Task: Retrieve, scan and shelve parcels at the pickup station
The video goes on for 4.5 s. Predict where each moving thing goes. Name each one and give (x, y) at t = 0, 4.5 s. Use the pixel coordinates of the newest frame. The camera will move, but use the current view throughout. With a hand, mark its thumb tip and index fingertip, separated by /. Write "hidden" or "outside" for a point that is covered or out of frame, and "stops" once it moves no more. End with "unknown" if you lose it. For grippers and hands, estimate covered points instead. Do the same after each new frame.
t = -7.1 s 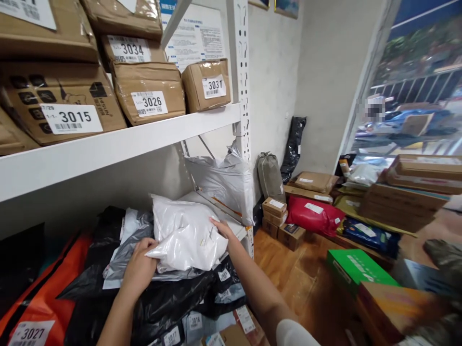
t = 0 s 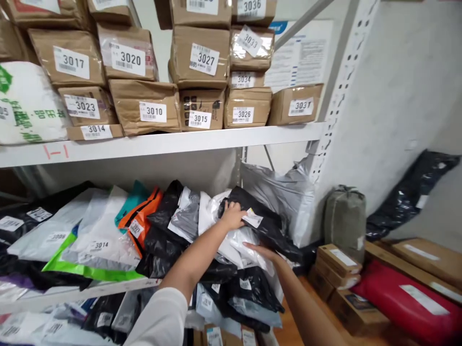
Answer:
left hand: (248, 226)/(251, 219) outside

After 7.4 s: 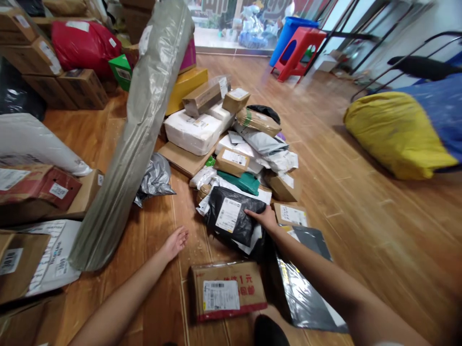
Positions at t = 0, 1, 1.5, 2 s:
flat black mailer with white label: (235, 216) (185, 241) (176, 234) hidden
flat white poly mailer: (254, 240) (249, 239) (209, 285) hidden
crumpled black plastic parcel: hidden (259, 216) (248, 219) (243, 219)
left hand: (185, 227)/(186, 228) (178, 255)/(179, 254) (171, 249)/(171, 244) unknown
right hand: (247, 209)/(261, 206) (236, 225)/(236, 223) (240, 256)/(240, 235) (242, 240)/(242, 245)

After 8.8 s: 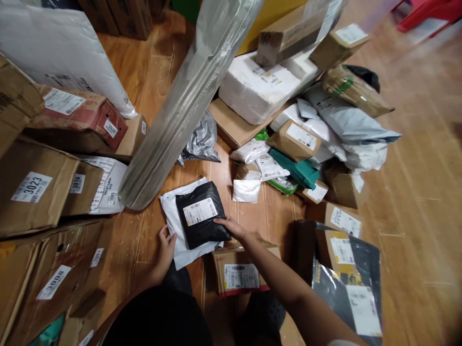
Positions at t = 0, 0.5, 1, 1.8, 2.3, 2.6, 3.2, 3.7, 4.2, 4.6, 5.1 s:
flat black mailer with white label: (202, 214) (190, 223) (192, 224) (187, 217) (192, 215) (192, 216) (204, 216) (180, 207) stops
flat white poly mailer: (177, 231) (182, 200) (188, 199) (193, 193) (205, 192) (208, 190) (225, 193) (208, 199) stops
small white pouch: (246, 190) (246, 190) (245, 190) (198, 221) (200, 239) (203, 240) (240, 229) stops
teal poly mailer: (296, 168) (296, 168) (296, 168) (296, 168) (296, 168) (299, 161) (293, 184) (206, 224) (197, 224) (200, 231) (187, 225)
left hand: (176, 232)/(165, 224) (178, 232)/(178, 230) (184, 233)/(170, 229) (170, 225)/(179, 229) (188, 236)/(181, 230) (187, 234)/(182, 234) (198, 227)/(196, 218) (184, 228)/(183, 227) (186, 244)/(184, 224) (177, 229)/(178, 221) (188, 236)/(178, 226)
right hand: (213, 220)/(212, 213) (208, 229)/(209, 220) (245, 190)/(247, 189) (208, 221)/(199, 216) (227, 201)/(225, 195) (302, 176)/(308, 165) (350, 200)/(334, 192) (240, 238)/(229, 235) (227, 251)/(227, 211) (210, 223)/(208, 219) (207, 241)/(211, 241)

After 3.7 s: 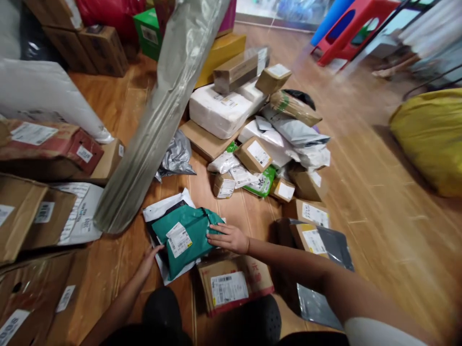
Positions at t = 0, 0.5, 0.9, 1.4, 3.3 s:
small white pouch: (213, 233) (213, 233) (213, 233) (213, 233) (220, 218)
teal poly mailer: (188, 237) (177, 237) (181, 245) (170, 242) (184, 203)
small white plastic parcel: (223, 162) (223, 162) (223, 162) (223, 162) (174, 237)
left hand: (165, 244)/(165, 244) (164, 259)/(164, 240) (155, 244)/(158, 237) (169, 252)/(161, 244) (165, 236)/(163, 233)
right hand: (218, 244)/(209, 243) (206, 258)/(202, 219) (188, 233)/(189, 231) (188, 254)/(192, 253) (212, 228)/(212, 210)

